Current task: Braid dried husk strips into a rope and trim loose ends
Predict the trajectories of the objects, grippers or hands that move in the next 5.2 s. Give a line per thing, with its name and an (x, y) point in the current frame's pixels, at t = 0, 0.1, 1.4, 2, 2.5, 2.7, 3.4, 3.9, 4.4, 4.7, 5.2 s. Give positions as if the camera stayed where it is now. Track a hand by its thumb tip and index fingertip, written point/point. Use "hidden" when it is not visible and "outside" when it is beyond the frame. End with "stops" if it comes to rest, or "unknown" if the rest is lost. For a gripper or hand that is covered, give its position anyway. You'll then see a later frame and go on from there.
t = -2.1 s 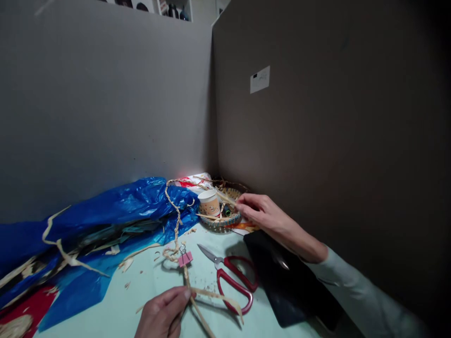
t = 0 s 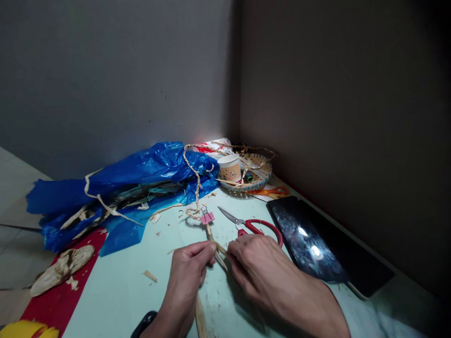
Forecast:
braided husk rope: (212, 241) (213, 241) (209, 249) (209, 246) (213, 248) (214, 245) (213, 245) (209, 249) (212, 254) stops
left hand: (218, 243)/(219, 258) (219, 243)/(220, 259) (211, 253)/(209, 258) (212, 273)/(219, 263) (213, 248)/(216, 249) (225, 250)/(223, 257) (223, 250)/(217, 263) (216, 255)/(215, 263) (211, 259)/(212, 281) (217, 273)/(223, 291) (217, 299)/(225, 277)
right hand: (234, 259)/(236, 271) (233, 266)/(231, 272) (213, 249)/(213, 263) (218, 251)/(217, 264) (217, 249)/(216, 259) (216, 249)/(216, 259) (233, 271)/(223, 277) (220, 254)/(216, 249) (217, 257)/(222, 280) (220, 257)/(227, 278) (215, 263)/(232, 276)

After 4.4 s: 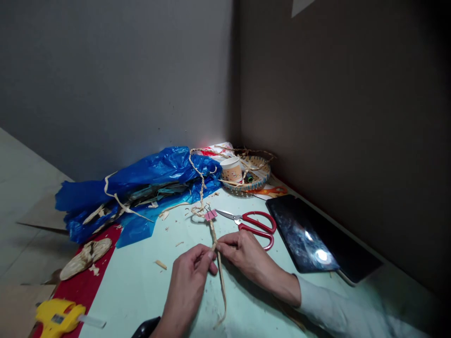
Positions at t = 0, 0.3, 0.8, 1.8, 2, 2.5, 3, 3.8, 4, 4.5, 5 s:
left hand: (215, 248)/(216, 268) (220, 260)/(225, 277) (220, 282)/(227, 266) (224, 246)/(221, 253) (224, 245)/(223, 251) (221, 245)/(221, 251) (222, 250)/(219, 250) (225, 265)/(231, 273) (232, 275)/(240, 289) (232, 252)/(232, 259) (225, 249)/(228, 261)
right hand: (220, 247)/(224, 266) (223, 247)/(229, 264) (218, 251)/(233, 263) (243, 266)/(234, 268) (243, 271)/(230, 265) (225, 247)/(230, 260) (215, 242)/(217, 260) (222, 249)/(224, 267) (220, 249)/(219, 264) (222, 247)/(221, 267) (228, 250)/(230, 266)

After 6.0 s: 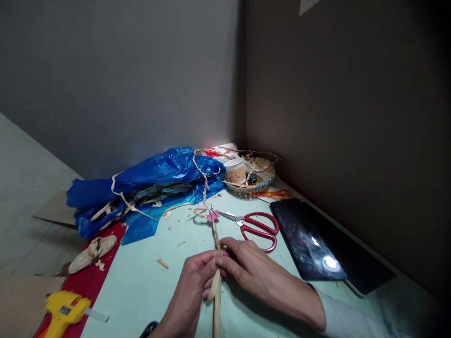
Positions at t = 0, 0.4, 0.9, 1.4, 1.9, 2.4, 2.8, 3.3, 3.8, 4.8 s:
left hand: (225, 253)/(229, 268) (225, 258)/(232, 275) (215, 266)/(218, 296) (231, 283)/(232, 295) (230, 253)/(229, 265) (227, 257)/(225, 277) (224, 257)/(227, 266) (226, 262)/(230, 270) (220, 269)/(222, 296) (225, 258)/(225, 252)
right hand: (222, 249)/(223, 257) (217, 250)/(231, 275) (221, 255)/(226, 278) (218, 257)/(225, 276) (220, 262)/(229, 288) (237, 272)/(238, 285) (228, 297)/(219, 289) (219, 261)/(225, 284) (223, 262)/(236, 284) (219, 261)/(228, 286)

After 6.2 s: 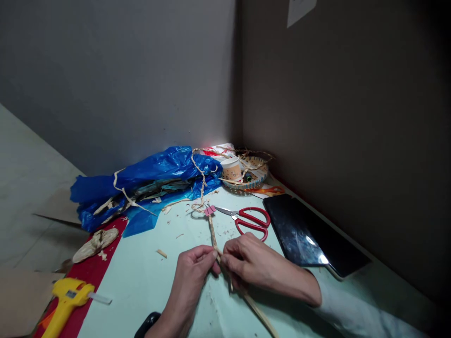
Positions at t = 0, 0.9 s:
right hand: (223, 256)/(232, 276) (213, 254)/(216, 269)

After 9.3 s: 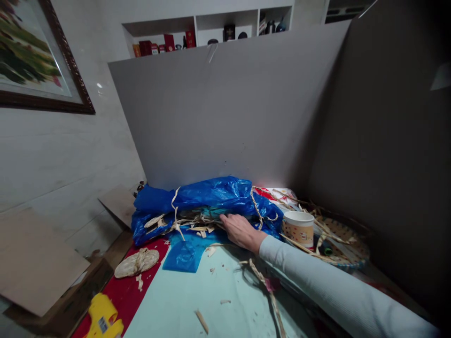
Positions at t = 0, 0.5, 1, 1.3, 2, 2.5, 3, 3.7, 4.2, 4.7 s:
braided husk rope: (275, 308) (275, 308) outside outside outside outside outside outside (274, 337) (272, 337)
wide dried husk leaf: hidden hidden (259, 246) (275, 337) outside outside outside outside outside outside
right hand: (223, 232)/(221, 223) (228, 227)/(227, 218) (287, 256)/(287, 266) outside outside outside unknown

